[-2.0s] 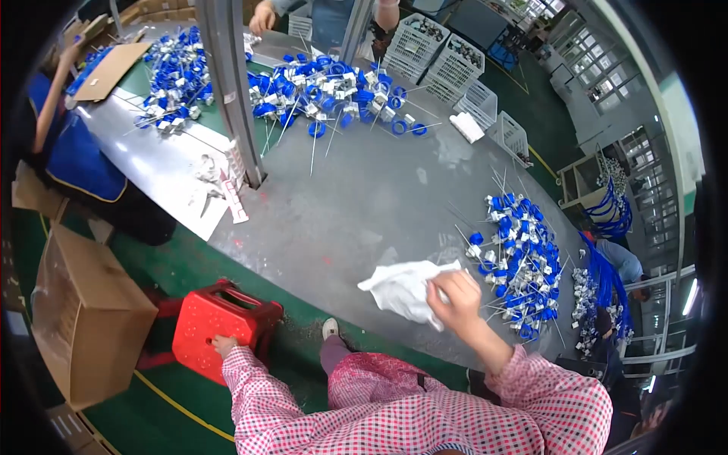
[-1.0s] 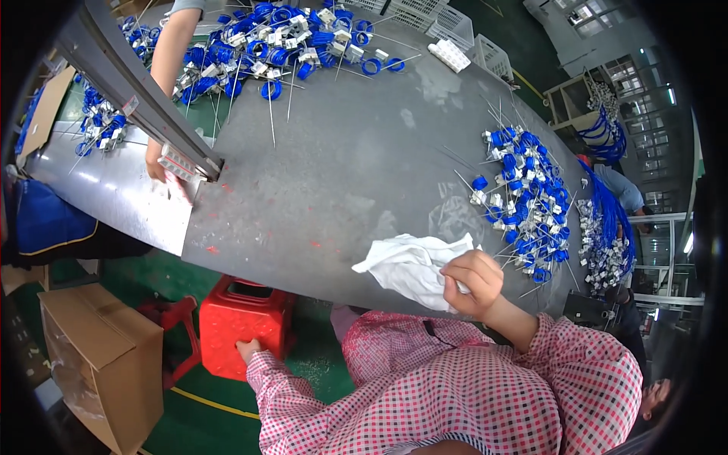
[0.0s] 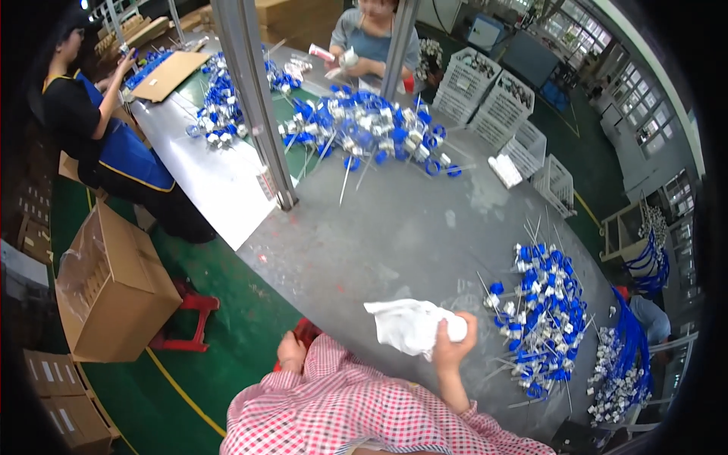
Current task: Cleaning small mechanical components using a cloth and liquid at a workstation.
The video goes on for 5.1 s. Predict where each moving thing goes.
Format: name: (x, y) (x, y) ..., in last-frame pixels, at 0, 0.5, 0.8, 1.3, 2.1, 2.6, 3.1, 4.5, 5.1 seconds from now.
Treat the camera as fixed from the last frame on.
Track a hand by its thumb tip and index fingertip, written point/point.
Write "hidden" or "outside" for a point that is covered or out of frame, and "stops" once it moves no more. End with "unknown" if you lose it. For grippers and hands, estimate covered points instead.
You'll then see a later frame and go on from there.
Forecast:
white cloth: (412, 325) (375, 285) (370, 287) (466, 277) (423, 300) (424, 299) (420, 309) (393, 373) (423, 300)
green bottle with yellow cap: hidden hidden (351, 298) (385, 284) (327, 229) (294, 200) (290, 204) (294, 220) (294, 220)
left hand: (307, 335)/(305, 328) (369, 302)/(374, 274) (370, 300)/(369, 270) (368, 306)/(361, 276) (340, 263)/(315, 238) (314, 229)/(285, 211) (306, 233)/(278, 217) (312, 285)/(327, 283) (386, 205)/(375, 187)
right hand: (441, 321)/(455, 314) (425, 279)/(431, 272) (419, 262)/(416, 259) (477, 284)/(486, 271) (456, 304)/(468, 292) (448, 304)/(460, 300) (436, 305)/(437, 285) (478, 427)/(497, 422) (608, 327)/(624, 310)

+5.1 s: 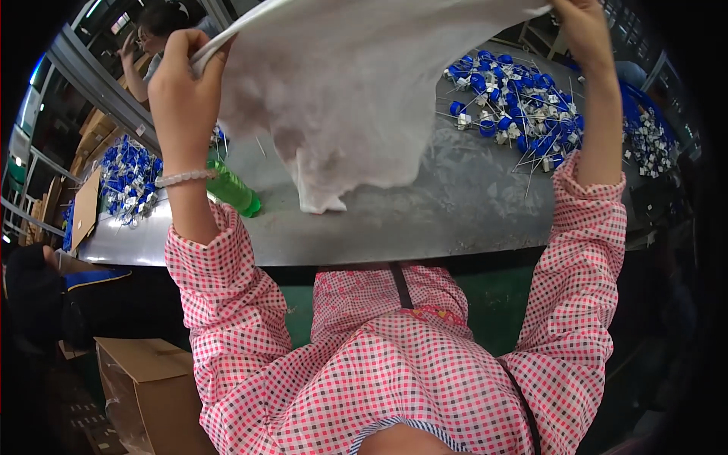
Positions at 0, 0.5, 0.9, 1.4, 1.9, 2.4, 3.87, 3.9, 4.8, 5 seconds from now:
white cloth: (347, 97) (374, 193) (351, 190) (349, 107) (313, 72) (372, 202) (360, 192) (357, 190) (388, 165) (415, 173)
left hand: (232, 49)/(212, 46) (332, 262)/(330, 245) (307, 241)/(300, 227) (216, 69)/(213, 64) (165, 141)/(174, 111) (275, 227)/(282, 215) (298, 229)/(285, 226) (301, 228)/(288, 223) (376, 214)/(374, 187) (438, 217)/(446, 191)
right hand: outside (487, 212)/(472, 181) (448, 219)/(433, 209) (490, 30)/(484, 17) (544, 41)/(535, 33) (499, 176)/(496, 175) (419, 177)/(415, 160) (395, 175)/(390, 159) (382, 141)/(380, 127) (443, 143)/(440, 133)

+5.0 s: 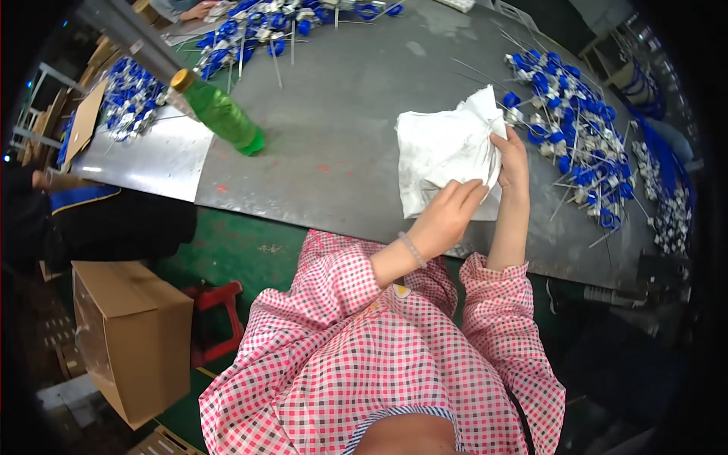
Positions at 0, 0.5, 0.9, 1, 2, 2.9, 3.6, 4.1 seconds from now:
white cloth: (448, 154) (454, 167) (452, 173) (454, 174) (429, 197) (455, 207) (407, 181) (424, 205)
left hand: (460, 212)/(478, 188) (412, 210)/(419, 190) (385, 212)/(397, 201) (385, 215)/(397, 204) (349, 195)/(343, 182) (436, 269)/(459, 253) (350, 201)/(362, 180) (396, 173)/(391, 149)
right hand: (487, 133)/(486, 120) (488, 170)/(517, 143) (488, 209)/(507, 173) (490, 216)/(504, 184) (424, 130)/(409, 118) (481, 183)/(479, 159) (438, 166)/(448, 156) (465, 184)/(439, 172)

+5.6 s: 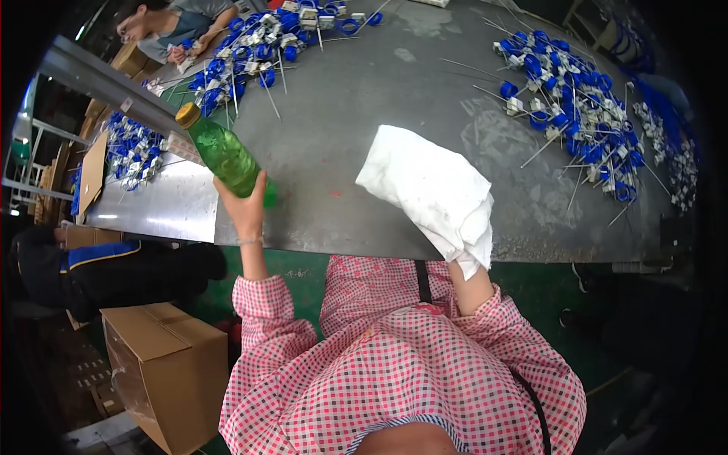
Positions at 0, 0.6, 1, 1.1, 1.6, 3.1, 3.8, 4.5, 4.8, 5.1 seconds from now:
white cloth: (432, 193) (454, 199) (470, 199) (474, 199) (478, 194) (459, 168) (496, 166) (489, 163) (507, 169) (517, 226)
green bottle with yellow cap: (226, 157) (349, 192) (382, 196) (387, 194) (381, 185) (374, 185) (232, 160) (196, 175) (210, 155) (210, 155)
left hand: (265, 171)/(227, 163) (312, 227)/(300, 178) (335, 227)/(332, 177) (338, 225)/(337, 176) (332, 213)/(334, 166) (354, 214)/(341, 171) (276, 167)/(238, 160) (233, 167)/(196, 189) (252, 170)/(220, 181) (493, 115)/(500, 104)
right hand: (427, 206)/(445, 179) (434, 210)/(455, 175) (452, 210)/(475, 177) (455, 210)/(478, 174) (459, 202)/(480, 171) (437, 173)/(451, 143) (487, 155)/(495, 144) (501, 168)/(513, 161) (502, 166)/(514, 151) (517, 238)/(529, 224)

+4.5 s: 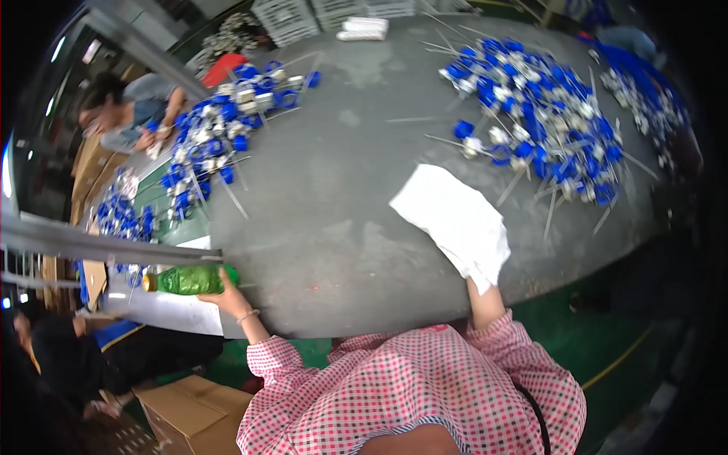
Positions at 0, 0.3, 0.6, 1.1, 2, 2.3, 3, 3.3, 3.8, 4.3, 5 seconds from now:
white cloth: (457, 221) (473, 232) (496, 271) (509, 286) (482, 273) (490, 274) (475, 261) (430, 261) (408, 281) (418, 291) (427, 293)
component with blue coil and metal probe: (466, 136) (466, 136) (466, 136) (410, 166) (353, 281) stops
component with blue coil and metal probe: (499, 147) (499, 147) (499, 147) (481, 143) (370, 203) (389, 200) (453, 302) (436, 280) (390, 286) (366, 291) (377, 289)
left hand: (224, 265)/(197, 286) (240, 271)/(215, 287) (456, 164)/(461, 150) (411, 181)/(400, 163) (370, 202)/(351, 183) (385, 191)/(372, 177) (442, 286)/(451, 260) (434, 290)/(429, 268) (412, 289)/(377, 263) (374, 268)/(366, 240) (391, 272)/(392, 247)
right hand: (469, 224)/(482, 211) (466, 231)/(479, 209) (497, 285)/(509, 265) (523, 306)/(514, 285) (508, 280)/(500, 259) (499, 283)/(508, 261) (474, 261)/(466, 235) (468, 277)/(440, 252) (429, 297)/(413, 273) (444, 327)/(434, 287) (446, 318)/(444, 283)

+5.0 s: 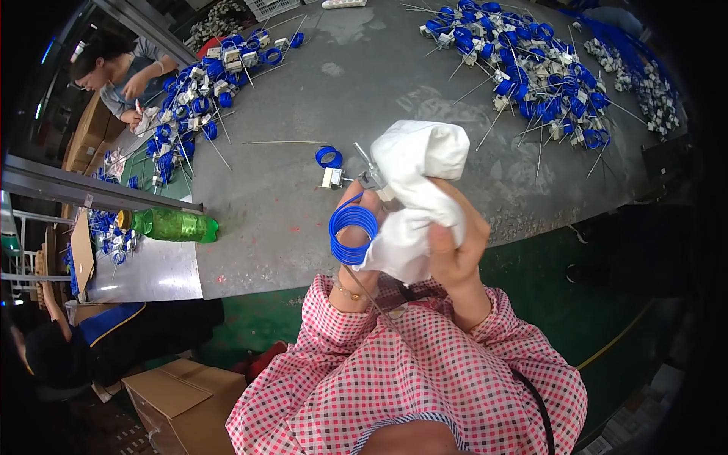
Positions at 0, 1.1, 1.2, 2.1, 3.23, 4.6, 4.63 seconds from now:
white cloth: (414, 191) (395, 178) (394, 176) (407, 182) (465, 169) (392, 160) (393, 162)
component with blue coil and metal probe: (359, 210) (344, 211) (341, 209) (355, 202) (365, 189) (399, 224) (400, 222)
left hand: (374, 192)/(374, 173) (348, 195)/(359, 170) (351, 192)/(360, 167) (358, 184)/(364, 159) (359, 180)/(337, 146) (399, 203)/(387, 179) (397, 202)/(386, 180)
right hand: (440, 216)/(432, 182) (399, 218)/(402, 175) (402, 214)/(403, 175) (419, 179)/(419, 155) (517, 153)/(489, 130) (436, 189)/(422, 166) (433, 196)/(416, 173)

